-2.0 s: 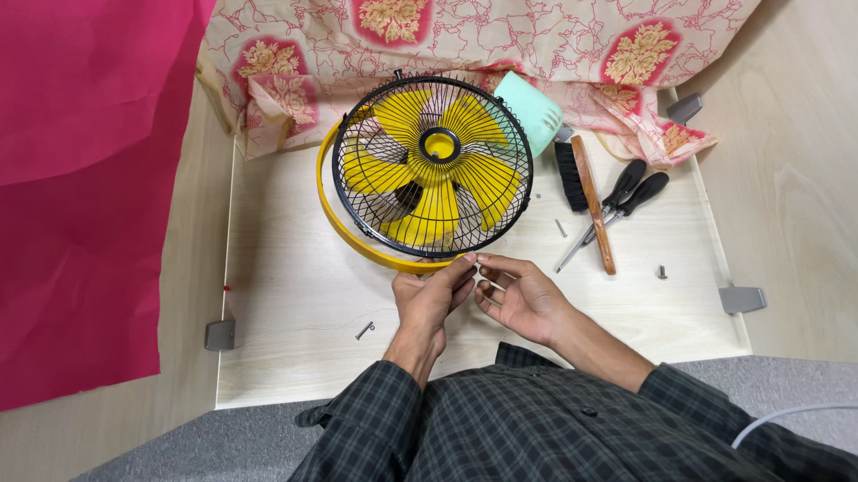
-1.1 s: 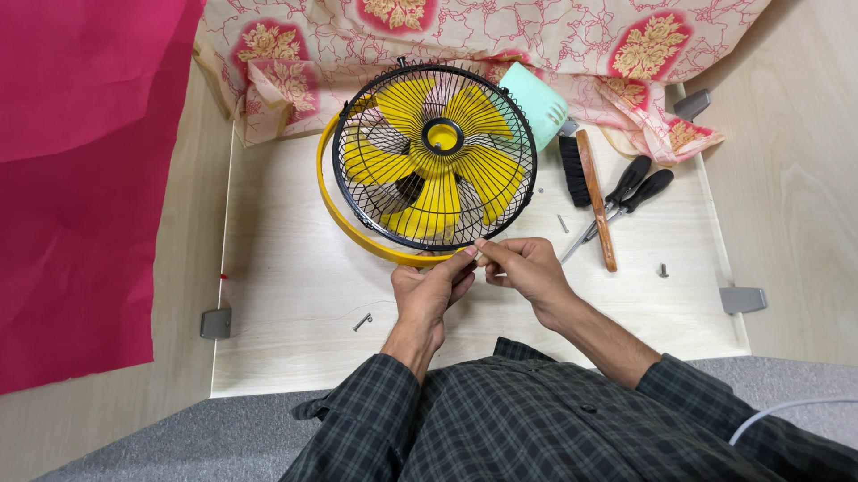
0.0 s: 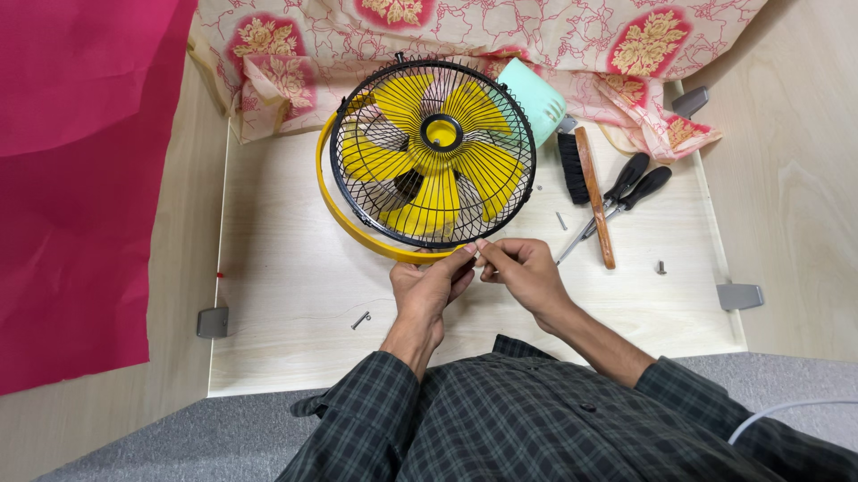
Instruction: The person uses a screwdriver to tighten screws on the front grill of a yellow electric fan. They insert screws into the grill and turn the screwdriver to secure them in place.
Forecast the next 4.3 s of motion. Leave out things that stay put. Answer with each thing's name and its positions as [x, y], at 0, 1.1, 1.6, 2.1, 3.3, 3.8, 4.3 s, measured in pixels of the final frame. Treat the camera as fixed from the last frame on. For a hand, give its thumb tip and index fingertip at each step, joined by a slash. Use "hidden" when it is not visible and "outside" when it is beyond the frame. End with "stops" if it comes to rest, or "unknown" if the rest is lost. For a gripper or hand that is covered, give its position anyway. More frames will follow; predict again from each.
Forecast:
black-handled screwdriver: [631, 199] [631, 199] [631, 199] [631, 199] [675, 146] [626, 204] [582, 211]
right hand: [480, 245]/[475, 264] [480, 243]/[475, 264] [569, 232]/[575, 234] [618, 208]/[629, 217] [641, 151]/[655, 146] [594, 195]/[591, 197] [553, 217]/[567, 206]

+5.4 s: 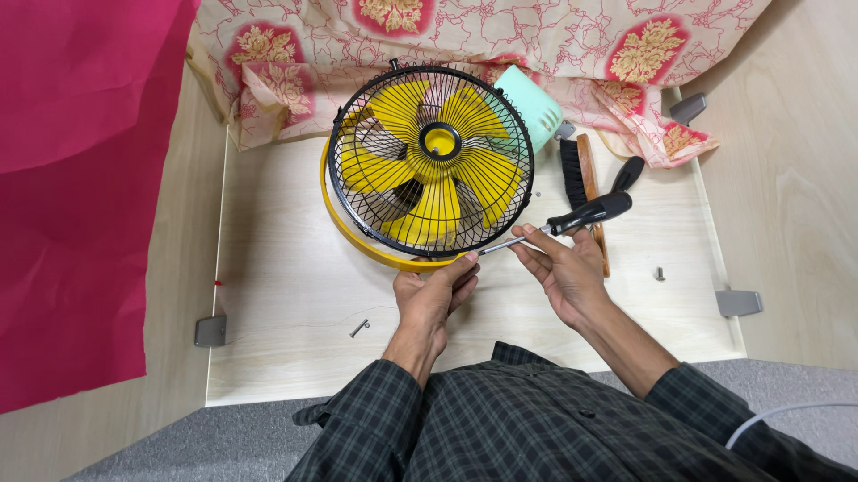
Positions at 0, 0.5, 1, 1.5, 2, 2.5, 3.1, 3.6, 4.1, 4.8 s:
left hand: [472, 258]/[462, 256] [472, 257]/[462, 255] [473, 258]/[472, 257] [472, 258]/[476, 259] [465, 259]/[469, 261] [467, 260]/[469, 261] [470, 260]/[471, 260] [474, 257]/[475, 258] [467, 252]/[475, 254] [476, 253]/[482, 255]
right hand: [530, 230]/[547, 224] [567, 215]/[546, 222] [568, 211]/[549, 221] [568, 214]/[549, 222] [562, 216]/[548, 218] [562, 218]/[553, 222] [564, 216]/[550, 219] [569, 217]/[555, 213] [571, 215]/[562, 213] [570, 217]/[569, 223]

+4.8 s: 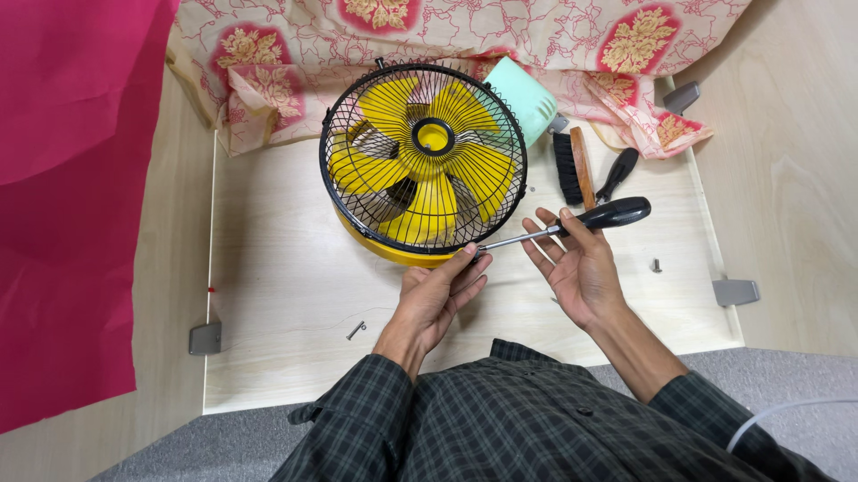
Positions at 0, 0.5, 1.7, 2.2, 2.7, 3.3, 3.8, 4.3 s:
black-handled screwdriver: [571, 225] [572, 221] [586, 212] stops
left hand: [470, 253]/[476, 254] [472, 250]/[479, 251] [486, 249]/[485, 252] [496, 251]/[496, 266] [489, 247]/[498, 248] [484, 244]/[495, 248] [486, 249]/[496, 255] [486, 247]/[493, 247]
right hand: [564, 213]/[563, 219] [570, 211]/[556, 211] [581, 207]/[563, 205] [586, 202]/[568, 199] [583, 203]/[568, 205] [575, 197]/[561, 201] stops

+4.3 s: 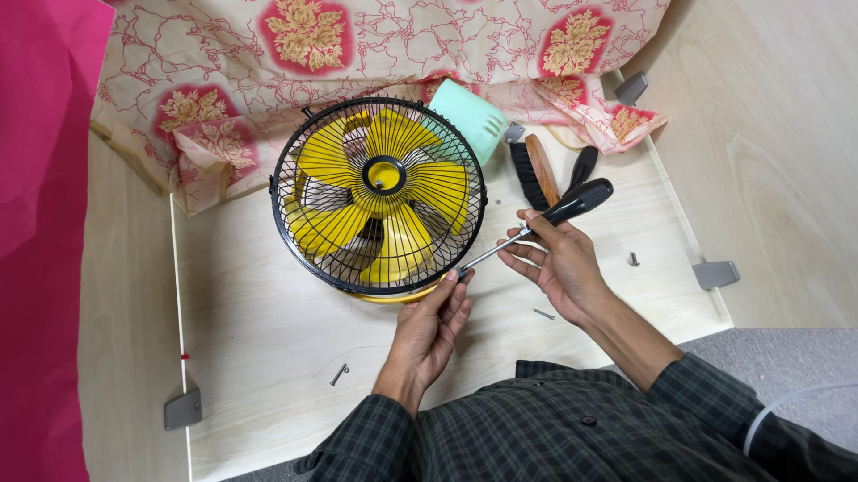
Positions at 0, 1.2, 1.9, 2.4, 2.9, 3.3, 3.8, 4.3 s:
black-handled screwdriver: [544, 220] [541, 209] [538, 208] [539, 212] [533, 208] [534, 207] [531, 206] [542, 213]
right hand: [534, 215]/[519, 218] [545, 200]/[521, 199] [533, 196]/[524, 199] [538, 199]/[522, 204] [538, 204]/[517, 196] [530, 203]/[524, 203] [527, 201]/[520, 203] [527, 202]/[531, 205]

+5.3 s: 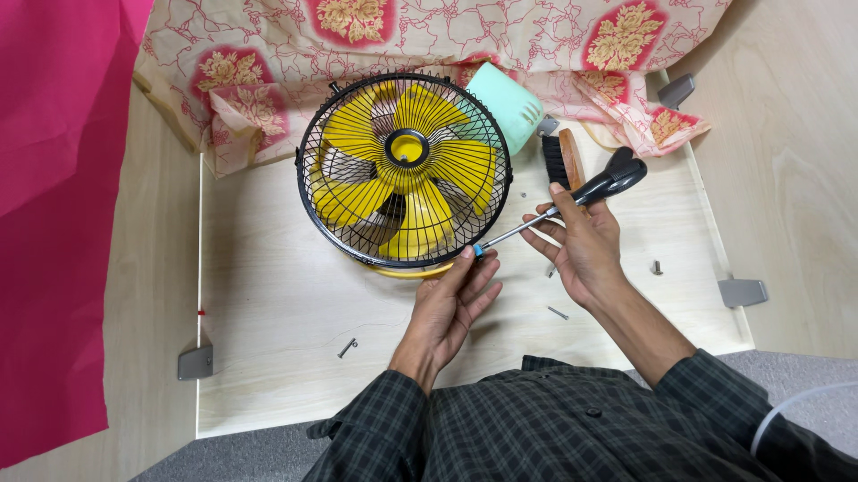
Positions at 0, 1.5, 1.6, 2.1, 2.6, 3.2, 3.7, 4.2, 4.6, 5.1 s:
black-handled screwdriver: [568, 205] [563, 206] [531, 225] [517, 247] [526, 254] stops
right hand: [556, 188]/[558, 198] [531, 202]/[536, 210] [503, 224]/[509, 237] [476, 254]/[482, 259] [493, 237]/[492, 250] [496, 242]/[491, 244] [490, 245]/[485, 249] [493, 248]/[486, 251] [482, 265]/[485, 249] [483, 260]/[484, 248]

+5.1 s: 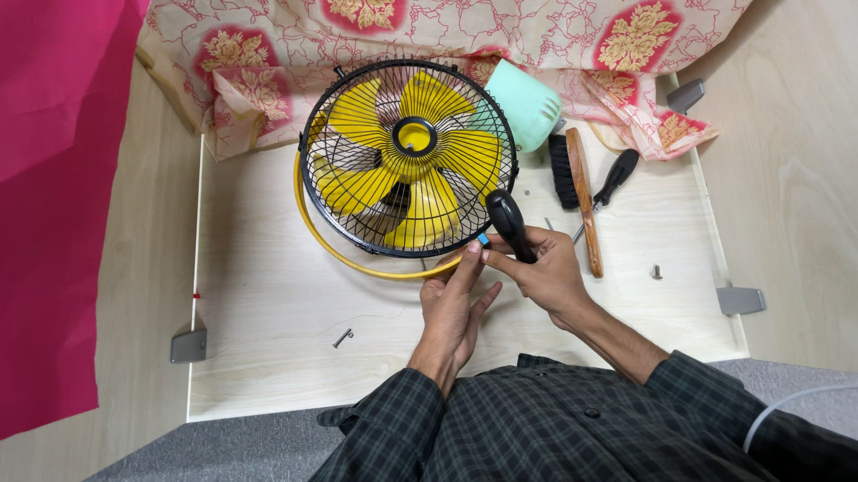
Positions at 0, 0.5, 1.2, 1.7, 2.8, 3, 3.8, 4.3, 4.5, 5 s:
black-handled screwdriver: [524, 250] [521, 252] [518, 248] [508, 246] [565, 202] [564, 199] [558, 184] stops
left hand: [474, 251]/[482, 249] [474, 248]/[483, 250] [474, 245]/[484, 245] [467, 237]/[469, 238] [464, 225]/[463, 233] [464, 227]/[463, 232] [465, 230]/[473, 230] [466, 230]/[464, 231] [470, 230]/[468, 233] [471, 236]/[467, 236]
right hand: [485, 256]/[487, 243] [487, 260]/[488, 240] [483, 254]/[486, 244] [477, 248]/[478, 237] [577, 176]/[553, 199] [577, 171]/[553, 195] [557, 164]/[539, 180] [553, 169]/[546, 181] stops

